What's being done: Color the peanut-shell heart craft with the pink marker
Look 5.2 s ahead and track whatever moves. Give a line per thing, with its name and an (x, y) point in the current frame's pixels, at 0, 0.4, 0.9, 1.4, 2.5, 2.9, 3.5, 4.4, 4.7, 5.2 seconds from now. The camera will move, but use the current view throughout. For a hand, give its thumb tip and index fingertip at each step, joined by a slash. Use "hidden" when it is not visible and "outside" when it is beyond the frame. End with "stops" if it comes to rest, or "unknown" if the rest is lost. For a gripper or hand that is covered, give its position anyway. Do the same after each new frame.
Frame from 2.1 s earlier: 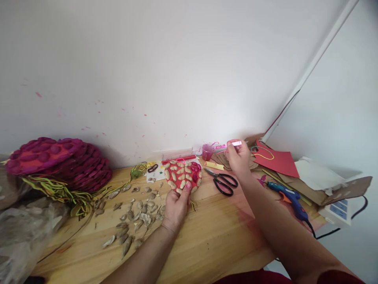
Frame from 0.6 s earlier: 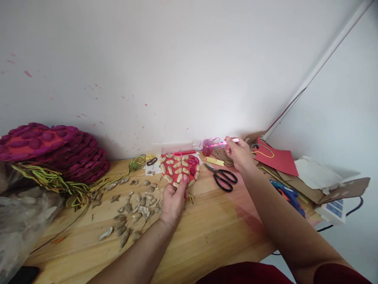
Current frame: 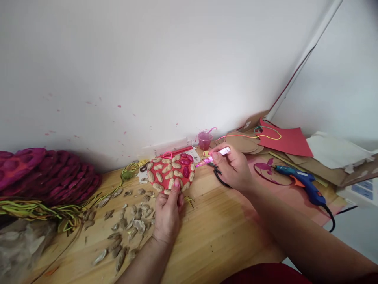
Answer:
pink and white marker: (213, 157) (210, 160) (211, 160) (212, 160) (206, 166) (207, 165) (212, 160) (212, 159) (210, 161) (205, 168)
left hand: (180, 180)/(177, 198) (181, 180)/(174, 201) (178, 181)/(173, 194) (177, 180)/(174, 191) (178, 181)/(171, 193) (179, 181)/(172, 194) (176, 179)/(173, 192) (176, 179)/(174, 191) (179, 181)/(173, 193) (184, 183)/(179, 198)
right hand: (213, 152)/(211, 155) (209, 157)/(209, 159) (210, 156)/(209, 158) (210, 158)/(209, 159) (204, 166)/(205, 167) (206, 164)/(206, 166) (211, 158)/(209, 160) (210, 159)/(209, 160) (209, 160)/(208, 161) (203, 168)/(204, 170)

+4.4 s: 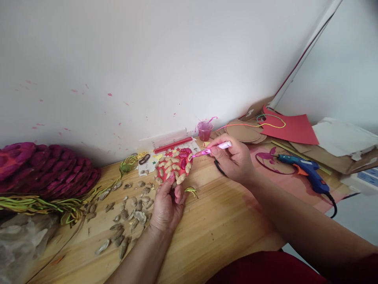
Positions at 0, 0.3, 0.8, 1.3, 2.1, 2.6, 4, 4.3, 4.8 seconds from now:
pink and white marker: (212, 150) (211, 152) (206, 160) (206, 159) (204, 162) (206, 158) (216, 147) (214, 149) (212, 150)
left hand: (175, 171)/(174, 183) (178, 173)/(173, 186) (184, 175)/(179, 190) (185, 176)/(176, 187) (188, 177)/(188, 177) (188, 178)/(189, 172) (186, 176)/(187, 186) (186, 176)/(187, 187) (187, 175)/(188, 182)
right hand: (211, 149)/(209, 151) (210, 151)/(208, 152) (203, 159)/(204, 161) (202, 160)/(201, 163) (200, 163)/(201, 165) (202, 158)/(204, 160) (214, 143)/(215, 146) (211, 146)/(210, 147) (205, 149)/(209, 149)

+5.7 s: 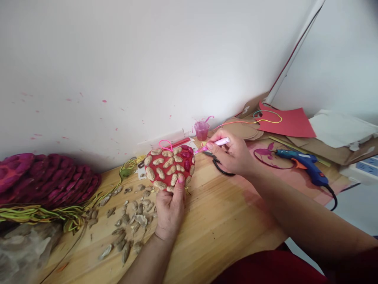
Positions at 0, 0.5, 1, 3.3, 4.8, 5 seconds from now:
pink and white marker: (212, 146) (212, 148) (207, 152) (207, 152) (208, 150) (211, 146)
left hand: (184, 176)/(183, 188) (185, 176)/(184, 188) (183, 175)/(181, 190) (184, 175)/(179, 191) (178, 173)/(174, 192) (177, 174)/(173, 193)
right hand: (206, 146)/(210, 148) (206, 147)/(211, 150) (202, 151)/(207, 153) (201, 152)/(207, 154) (204, 144)/(208, 148) (206, 142)/(211, 147)

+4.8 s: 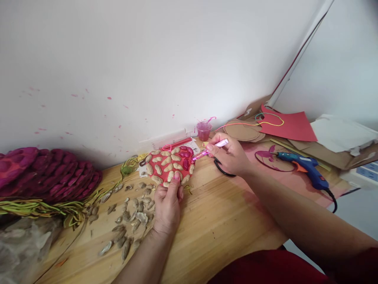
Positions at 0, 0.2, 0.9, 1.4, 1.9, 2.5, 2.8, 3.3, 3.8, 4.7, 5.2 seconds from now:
pink and white marker: (210, 150) (213, 146) (212, 150) (209, 150) (212, 149) (209, 153) (206, 157) (205, 161) (202, 167) (206, 163) (212, 150)
left hand: (180, 172)/(175, 191) (179, 172)/(174, 192) (178, 172)/(170, 188) (178, 171)/(171, 187) (178, 172)/(170, 188) (179, 172)/(171, 190) (178, 172)/(174, 191) (183, 172)/(181, 191) (186, 174)/(185, 181) (188, 175)/(184, 185) (178, 173)/(172, 188)
right hand: (207, 144)/(211, 148) (209, 142)/(213, 147) (207, 145)/(212, 149) (205, 147)/(210, 150) (207, 144)/(212, 149) (203, 150)/(209, 154) (199, 159)/(205, 160) (200, 160)/(204, 163) (195, 168)/(202, 170) (200, 164)/(206, 166) (208, 140)/(215, 147)

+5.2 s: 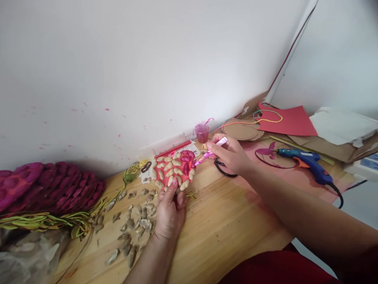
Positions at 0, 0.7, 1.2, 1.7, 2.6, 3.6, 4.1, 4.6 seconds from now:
pink and white marker: (210, 152) (211, 150) (215, 148) (212, 149) (212, 147) (213, 149) (213, 149) (215, 146)
right hand: (205, 143)/(213, 149) (208, 141)/(214, 148) (212, 139)/(216, 146) (210, 142)/(215, 148) (209, 142)/(212, 145) (212, 142)/(213, 148) (211, 142)/(212, 148) (214, 139)/(214, 146)

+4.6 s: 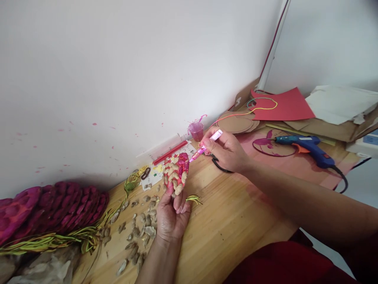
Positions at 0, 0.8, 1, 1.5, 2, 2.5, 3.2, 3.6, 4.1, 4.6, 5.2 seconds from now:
red heart craft with peanut shells: (177, 172) (174, 172) (175, 172) (175, 172) (175, 172) (167, 174) (168, 177) stops
left hand: (173, 183)/(173, 196) (174, 182)/(174, 192) (174, 181)/(175, 191) (175, 182)/(176, 191) (175, 181)/(176, 191) (177, 183)/(175, 194) (183, 185)/(177, 189) (181, 184)/(177, 188) (182, 184)/(178, 190) stops

